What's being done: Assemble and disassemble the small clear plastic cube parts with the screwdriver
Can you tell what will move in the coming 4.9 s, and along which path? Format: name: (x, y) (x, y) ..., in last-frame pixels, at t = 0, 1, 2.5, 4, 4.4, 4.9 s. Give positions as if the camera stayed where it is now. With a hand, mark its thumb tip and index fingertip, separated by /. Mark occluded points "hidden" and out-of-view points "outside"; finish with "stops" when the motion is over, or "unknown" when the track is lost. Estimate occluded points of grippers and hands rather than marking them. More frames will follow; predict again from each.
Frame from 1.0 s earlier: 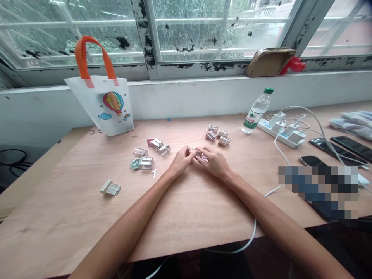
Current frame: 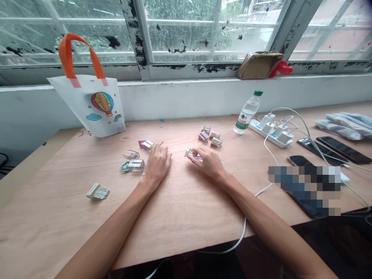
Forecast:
red and purple screwdriver: (198, 159) (194, 165) (204, 157) (201, 161) stops
beige and clear sharpener insert: (190, 153) (184, 162) (194, 159) stops
clear plastic cube cover: (159, 152) (167, 153) (175, 156) (175, 156) (175, 156) hidden
left hand: (170, 154)/(169, 148) (175, 151)/(167, 146) (178, 154)/(176, 150) (178, 154)/(176, 150) (178, 154)/(176, 150) (192, 166)/(187, 150)
right hand: (189, 157)/(191, 154) (185, 166)/(182, 157) (195, 162)/(195, 154) (195, 164)/(188, 154) (194, 165)/(188, 154) (192, 164)/(189, 155)

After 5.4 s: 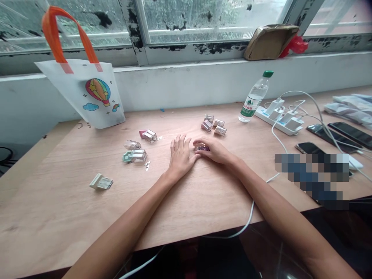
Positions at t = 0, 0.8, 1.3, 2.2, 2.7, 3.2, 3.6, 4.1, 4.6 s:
red and purple screwdriver: (205, 148) (207, 147) (204, 148) (207, 148) (206, 148) (212, 141) (216, 137) (213, 138) (211, 139)
beige and clear sharpener insert: (198, 148) (199, 148) (196, 150) (194, 155) (196, 153) (205, 147) (211, 144) (209, 145) (205, 145)
small metal blade: hidden hidden hidden hidden hidden (204, 160) (206, 161) (202, 160) (197, 160)
left hand: (199, 154)/(193, 139) (198, 154)/(193, 141) (196, 155)/(195, 149) (204, 159)/(201, 153) (206, 160)/(202, 151) (201, 155)/(199, 147) (210, 169)/(206, 162) (208, 239)/(214, 231) (198, 160)/(198, 162)
right hand: (196, 152)/(192, 146) (197, 149)/(193, 149) (197, 151)/(192, 151) (198, 153)/(192, 149) (197, 152)/(193, 149) (203, 141)/(201, 140) (209, 137)/(206, 136) (206, 138)/(203, 137) (202, 138)/(200, 139)

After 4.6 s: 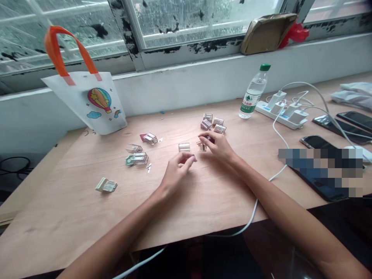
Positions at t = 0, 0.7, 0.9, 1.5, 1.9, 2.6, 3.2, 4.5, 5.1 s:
red and purple screwdriver: (210, 139) (206, 141) (205, 141) (203, 147) (201, 148) (205, 162) (215, 195) (217, 140) (220, 137)
beige and clear sharpener insert: (203, 145) (195, 147) (194, 147) (189, 149) (189, 151) (199, 213) (201, 201) (209, 144) (208, 144)
small metal blade: (195, 160) (188, 150) (188, 148) hidden hidden (194, 176) (194, 176) (196, 172) (196, 172)
left hand: (196, 160)/(197, 163) (189, 150)/(189, 146) (188, 149)/(188, 150) (188, 149)/(187, 153) (188, 148)/(185, 151) (185, 148)/(186, 149) (187, 151)/(190, 151) (196, 168)/(197, 163) (193, 173)/(195, 173)
right hand: (201, 138)/(198, 139) (197, 141)/(195, 141) (196, 141)/(195, 142) (193, 144)/(192, 147) (192, 147)/(191, 149) (197, 176)/(197, 171) (206, 203)/(207, 200) (212, 141)/(208, 143) (218, 135)/(210, 129)

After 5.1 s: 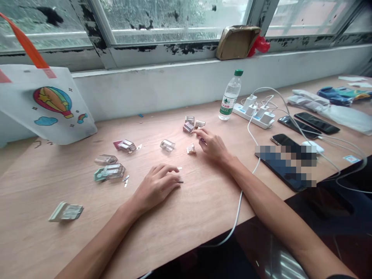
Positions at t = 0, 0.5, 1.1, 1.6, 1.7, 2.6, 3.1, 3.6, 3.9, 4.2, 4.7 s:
red and purple screwdriver: (202, 143) (204, 143) (199, 152) (191, 162) (191, 162) (189, 167) stops
beige and clear sharpener insert: (191, 150) (191, 150) (184, 152) (176, 163) (175, 164) (174, 165) (174, 166) (173, 167) (173, 169) (172, 169) (171, 171)
small metal blade: (181, 182) (182, 181) (164, 162) (172, 165) hidden hidden hidden hidden hidden hidden hidden
left hand: (178, 185)/(180, 183) (180, 181)/(180, 181) (162, 162)/(164, 167) (169, 166)/(171, 173) (170, 167)/(172, 173) (170, 167)/(171, 172) (172, 168)/(170, 172) (172, 170)/(175, 167) (172, 170)/(174, 166) (171, 171)/(173, 165) (170, 173)/(172, 164)
right hand: (201, 141)/(192, 135) (199, 142)/(192, 138) (186, 160)/(183, 147) (177, 173)/(172, 158) (176, 173)/(172, 158) (177, 173)/(170, 159) (177, 174)/(169, 159) (178, 174)/(170, 167) (177, 173)/(172, 173) (175, 173)/(170, 173) (176, 174)/(173, 175)

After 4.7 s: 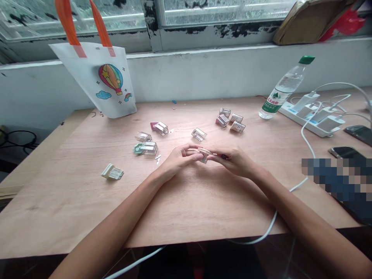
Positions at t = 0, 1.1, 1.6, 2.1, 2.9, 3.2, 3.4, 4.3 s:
red and purple screwdriver: (224, 157) (242, 136) (229, 153) (221, 155) (217, 158) (218, 157) (219, 156) (219, 153)
beige and clear sharpener insert: (203, 155) (199, 148) (199, 145) (198, 145) stops
left hand: (204, 156)/(205, 149) (198, 148)/(199, 143) (199, 148)/(199, 143) (199, 147)/(197, 141) (198, 148)/(196, 144) (198, 148)/(197, 145) (198, 148)/(198, 145) (199, 148)/(202, 143)
right hand: (209, 159)/(204, 160) (249, 129)/(237, 130) (233, 165)/(230, 151) (221, 167)/(220, 156) (217, 167)/(217, 158) (218, 165)/(217, 156) (218, 164)/(218, 155) (217, 159)/(217, 153)

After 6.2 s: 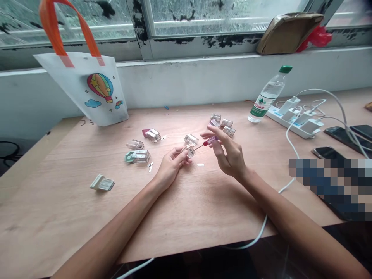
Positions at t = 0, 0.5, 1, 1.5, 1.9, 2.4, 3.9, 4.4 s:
red and purple screwdriver: (208, 142) (203, 150) (213, 148) (210, 158) hidden hidden (219, 168) (208, 164)
beige and clear sharpener insert: (189, 150) (187, 153) (186, 153) (187, 151) (182, 148) (182, 152) (187, 150) (186, 151)
small metal blade: (200, 164) (200, 164) (200, 164) (200, 164) (203, 185) (210, 194) (198, 148) (193, 153)
left hand: (191, 152)/(190, 151) (192, 154)/(188, 153) (189, 153)/(186, 154) (187, 151)/(191, 156) (183, 148)/(187, 149) (185, 149)/(190, 152) (190, 157)/(185, 156) (194, 159)/(189, 147)
right hand: (212, 144)/(207, 129) (207, 152)/(205, 139) (216, 146)/(216, 132) (202, 164)/(198, 162) (206, 187)/(203, 187) (217, 203)/(211, 197) (200, 149)/(205, 154) (193, 156)/(197, 161)

